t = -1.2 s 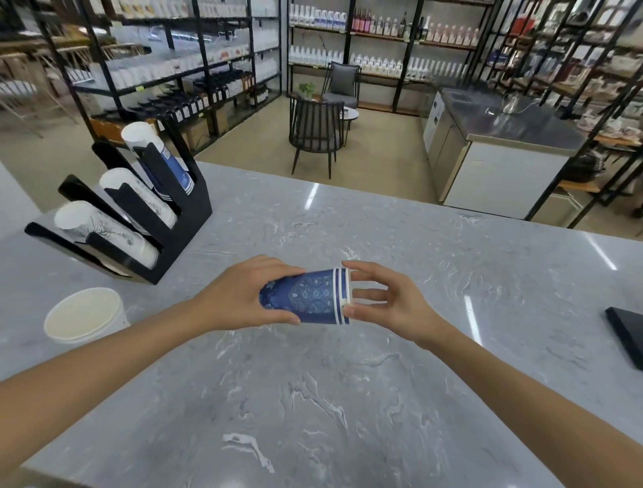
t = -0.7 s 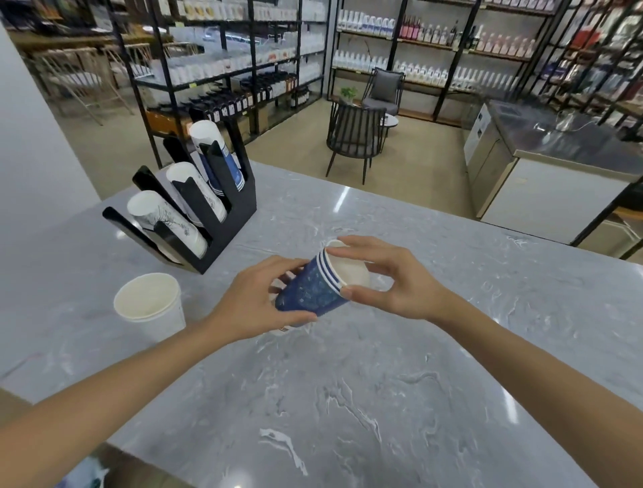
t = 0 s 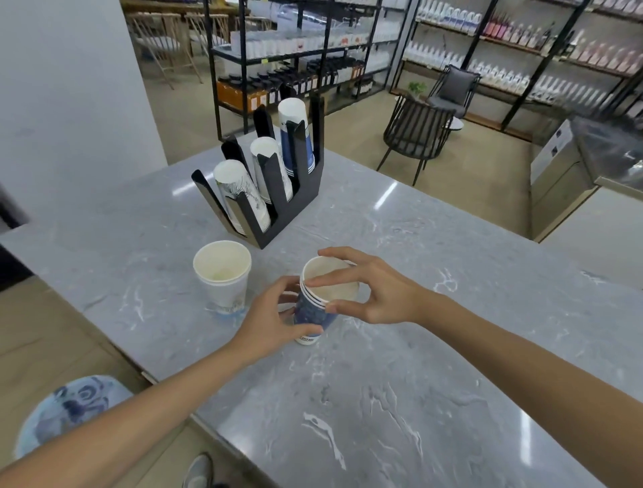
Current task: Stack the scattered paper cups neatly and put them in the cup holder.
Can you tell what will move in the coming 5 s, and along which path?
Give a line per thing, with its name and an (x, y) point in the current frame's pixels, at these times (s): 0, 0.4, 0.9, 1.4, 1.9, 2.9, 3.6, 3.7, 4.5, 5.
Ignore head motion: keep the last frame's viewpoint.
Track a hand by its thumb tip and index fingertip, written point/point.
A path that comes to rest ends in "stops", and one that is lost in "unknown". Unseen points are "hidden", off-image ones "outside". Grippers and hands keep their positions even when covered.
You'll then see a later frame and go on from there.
white paper cup with light blue base: (224, 278) (224, 278) (224, 278) (220, 268) (236, 269) (268, 123) (255, 103) (256, 108) (262, 152) (263, 154)
left hand: (323, 327)/(307, 282) (312, 331)/(295, 279) (210, 281)/(223, 246) (191, 270)/(212, 251) (194, 254)/(208, 257) (230, 91)/(248, 63) (242, 128)/(256, 91) (242, 130)/(256, 96) (242, 130)/(260, 130) (239, 132)/(258, 112)
right hand: (326, 305)/(310, 280) (313, 308)/(297, 270) (258, 273)/(268, 221) (199, 303)/(261, 265) (213, 303)/(237, 276) (266, 164)/(298, 139) (234, 76)/(257, 41) (237, 84)/(262, 49) (255, 146)/(275, 129) (259, 128)/(271, 113)

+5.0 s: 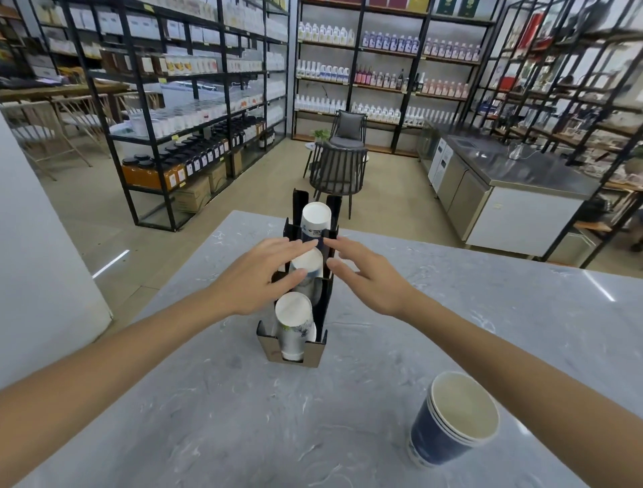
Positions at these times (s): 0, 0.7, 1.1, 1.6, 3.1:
stack of blue paper cups: (451, 420) (451, 420) (453, 423) (444, 372) (329, 178)
left hand: (305, 269)/(315, 239) (417, 418)/(449, 378) (437, 429)/(464, 430) (425, 368)/(452, 369) (320, 204)/(319, 157)
right hand: (330, 259)/(325, 236) (474, 468)/(494, 390) (417, 474)/(442, 422) (411, 422)/(434, 381) (331, 164)/(347, 121)

